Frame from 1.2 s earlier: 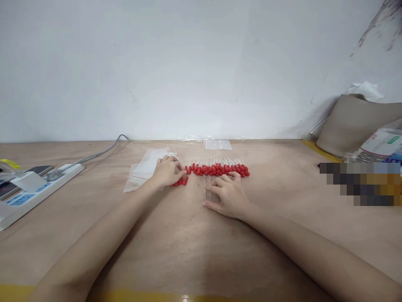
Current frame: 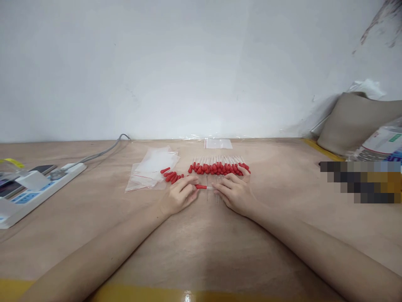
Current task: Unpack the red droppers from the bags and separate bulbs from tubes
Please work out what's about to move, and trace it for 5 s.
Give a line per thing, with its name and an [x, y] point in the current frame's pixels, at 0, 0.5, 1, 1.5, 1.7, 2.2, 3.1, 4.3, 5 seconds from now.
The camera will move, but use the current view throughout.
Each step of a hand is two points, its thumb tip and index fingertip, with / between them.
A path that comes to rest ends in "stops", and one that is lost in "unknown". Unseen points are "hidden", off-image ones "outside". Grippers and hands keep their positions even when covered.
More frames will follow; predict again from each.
red dropper bulb: [200, 186] [202, 190] [202, 196] [200, 197] [187, 190] [164, 164] hidden hidden hidden
clear dropper tube: [213, 188] [213, 190] [213, 196] [212, 198] [223, 187] [220, 178] hidden hidden hidden
red dropper bulb: [190, 169] [190, 169] [190, 169] [190, 169] [190, 169] [190, 169] [191, 168] [205, 191] [204, 196]
clear dropper tube: hidden hidden hidden hidden [192, 160] [192, 160] [193, 160] [215, 192] [214, 196]
left hand: [196, 191]/[197, 190] [205, 192]/[207, 191] [204, 196]/[204, 196] [201, 198]/[201, 199] [192, 193]/[192, 197] [162, 164]/[166, 158] [193, 170]/[187, 173] [207, 193]/[211, 183] [206, 195]/[208, 195]
right hand: [218, 190]/[213, 187] [217, 192]/[214, 191] [221, 195]/[214, 196] [223, 197]/[211, 200] [229, 193]/[220, 197] [225, 180]/[221, 180] [205, 198]/[208, 185] [217, 192]/[212, 189] [220, 194]/[214, 195]

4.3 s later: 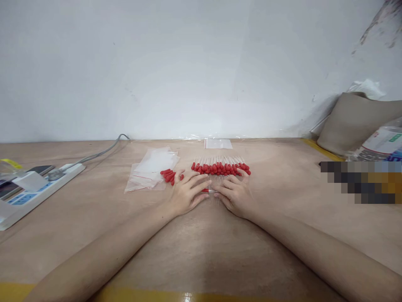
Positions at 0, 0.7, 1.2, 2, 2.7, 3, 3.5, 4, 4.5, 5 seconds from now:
red dropper bulb: [205, 191] [205, 196] [189, 189] [166, 166] hidden hidden hidden hidden hidden hidden
clear dropper tube: [215, 192] [214, 197] [218, 189] [208, 186] hidden hidden hidden hidden hidden hidden
red dropper bulb: [193, 167] [193, 167] [193, 167] [193, 167] [188, 159] [197, 185] [205, 189] [207, 194] [179, 175] [169, 168]
clear dropper tube: hidden hidden hidden [195, 158] [193, 150] [211, 183] [216, 190] [216, 194] [219, 187] [211, 184]
left hand: [207, 194]/[212, 183] [206, 196]/[208, 196] [190, 187]/[193, 189] [171, 164]/[170, 167] [191, 161]/[188, 165] [195, 187]/[193, 188] [206, 194]/[209, 186] [208, 195]/[210, 194] [180, 177]/[184, 174] [170, 171]/[169, 168]
right hand: [217, 192]/[213, 189] [220, 195]/[214, 195] [228, 191]/[218, 187] [208, 189]/[209, 187] [218, 184]/[219, 181] [220, 189]/[219, 175] [217, 190]/[215, 191] [217, 193]/[216, 194] [225, 188]/[222, 186] [215, 182]/[212, 182]

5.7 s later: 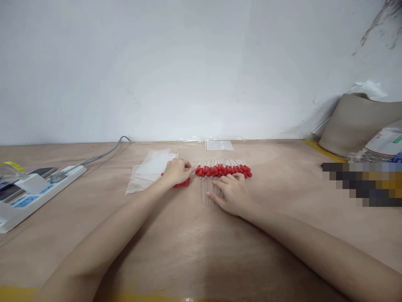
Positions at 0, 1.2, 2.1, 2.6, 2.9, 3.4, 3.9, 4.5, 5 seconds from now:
red dropper bulb: [190, 168] [201, 190] [204, 199] [189, 194] [166, 163] [171, 177] hidden hidden hidden
clear dropper tube: [195, 160] [213, 190] [213, 199] [226, 191] [218, 183] [206, 189] hidden hidden hidden
red dropper bulb: hidden hidden hidden hidden [197, 171] [197, 171] [196, 170] [195, 183] [202, 192]
clear dropper tube: hidden hidden hidden hidden hidden [200, 163] [199, 163] [210, 176] [216, 192]
left hand: [195, 167]/[190, 170] [197, 193]/[194, 194] [206, 200]/[207, 199] [192, 194]/[194, 196] [166, 165]/[170, 160] [181, 179]/[177, 180] [201, 176]/[196, 171] [191, 187]/[190, 185] [199, 195]/[200, 191]
right hand: [209, 193]/[212, 185] [215, 192]/[212, 187] [219, 197]/[217, 197] [232, 191]/[224, 192] [226, 187]/[220, 184] [209, 185]/[209, 187] [201, 190]/[207, 187] [219, 190]/[219, 172] [217, 192]/[216, 191]

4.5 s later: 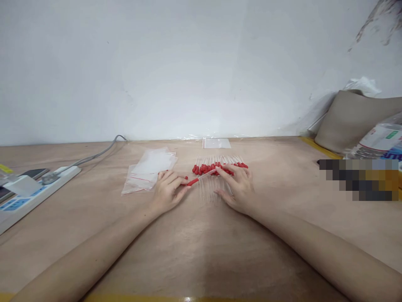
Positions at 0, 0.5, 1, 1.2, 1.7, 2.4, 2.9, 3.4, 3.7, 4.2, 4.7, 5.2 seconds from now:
red dropper bulb: [192, 182] [200, 191] [202, 195] [202, 197] [169, 169] [156, 164] hidden hidden hidden hidden hidden hidden
clear dropper tube: [207, 174] [213, 190] [212, 195] [212, 198] [216, 182] [202, 187] hidden hidden hidden hidden hidden hidden
red dropper bulb: hidden hidden hidden hidden [194, 169] [194, 169] [194, 169] [187, 167] [199, 185] [202, 190] [202, 195] [200, 198]
clear dropper tube: hidden hidden hidden hidden hidden [198, 161] [197, 161] [199, 159] [212, 185] [213, 191] [211, 196] [210, 199]
left hand: [188, 185]/[188, 184] [197, 194]/[198, 189] [204, 196]/[206, 194] [204, 198]/[206, 197] [169, 169]/[172, 166] [159, 161]/[161, 163] [194, 167]/[189, 170] [186, 169]/[185, 170] [195, 189]/[193, 190] [204, 193]/[207, 185] [204, 197]/[204, 195] [203, 200]/[202, 199]
right hand: [217, 188]/[217, 170] [215, 190]/[214, 189] [216, 193]/[214, 195] [215, 196]/[212, 196] [226, 184]/[222, 182] [205, 186]/[207, 189] [198, 197]/[206, 189] [221, 187]/[220, 180] [216, 192]/[213, 179] [213, 190]/[212, 191] [215, 194]/[214, 196] [218, 197]/[212, 200]

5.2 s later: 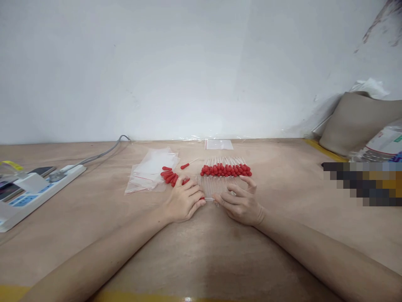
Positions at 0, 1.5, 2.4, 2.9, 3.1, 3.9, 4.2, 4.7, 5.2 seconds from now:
red dropper bulb: [185, 166] [185, 166] [198, 190] [201, 194] [202, 196] [198, 202] [197, 203] [162, 158] [161, 171]
clear dropper tube: [195, 160] [195, 160] [212, 192] [210, 195] [211, 196] [210, 202] [209, 204] [216, 180] [205, 189]
left hand: [205, 200]/[204, 200] [187, 163]/[181, 163] [198, 192]/[197, 189] [203, 195]/[204, 193] [204, 197]/[204, 195] [200, 202]/[200, 204] [198, 203]/[196, 209] [162, 161]/[167, 158] [165, 168]/[165, 167]
right hand: [220, 198]/[214, 201] [195, 201]/[201, 190] [214, 193]/[211, 187] [213, 195]/[215, 198] [214, 197]/[216, 198] [222, 202]/[211, 205] [223, 205]/[210, 208] [223, 184]/[218, 179] [208, 189]/[208, 189]

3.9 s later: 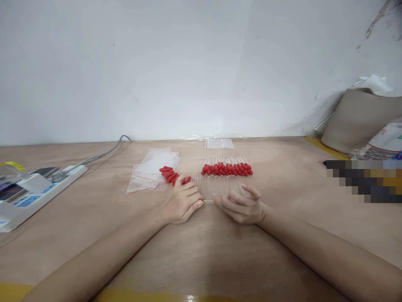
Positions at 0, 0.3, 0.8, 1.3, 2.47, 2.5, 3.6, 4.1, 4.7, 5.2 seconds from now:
red dropper bulb: [200, 201] [198, 202] [163, 158] [162, 170] hidden hidden hidden hidden hidden hidden
clear dropper tube: [211, 201] [210, 203] [217, 179] [206, 188] hidden hidden hidden hidden hidden hidden
red dropper bulb: hidden hidden [203, 171] [203, 171] [204, 169] [204, 169] [199, 181] [201, 189] [203, 197] [183, 179]
clear dropper tube: hidden hidden hidden hidden [207, 160] [207, 160] [211, 178] [213, 191] [213, 197] [224, 184]
left hand: [201, 201]/[201, 203] [199, 202]/[197, 208] [163, 161]/[168, 157] [166, 168]/[166, 167] [203, 170]/[202, 169] [203, 169]/[201, 169] [188, 187]/[194, 185] [205, 195]/[208, 183] [204, 197]/[205, 197] [185, 181]/[186, 188]
right hand: [223, 201]/[212, 204] [224, 203]/[211, 207] [224, 183]/[219, 178] [209, 188]/[209, 188] [221, 187]/[219, 184] [221, 187]/[219, 184] [216, 189]/[214, 172] [214, 190]/[212, 191] [216, 196]/[215, 196] [228, 186]/[221, 185]

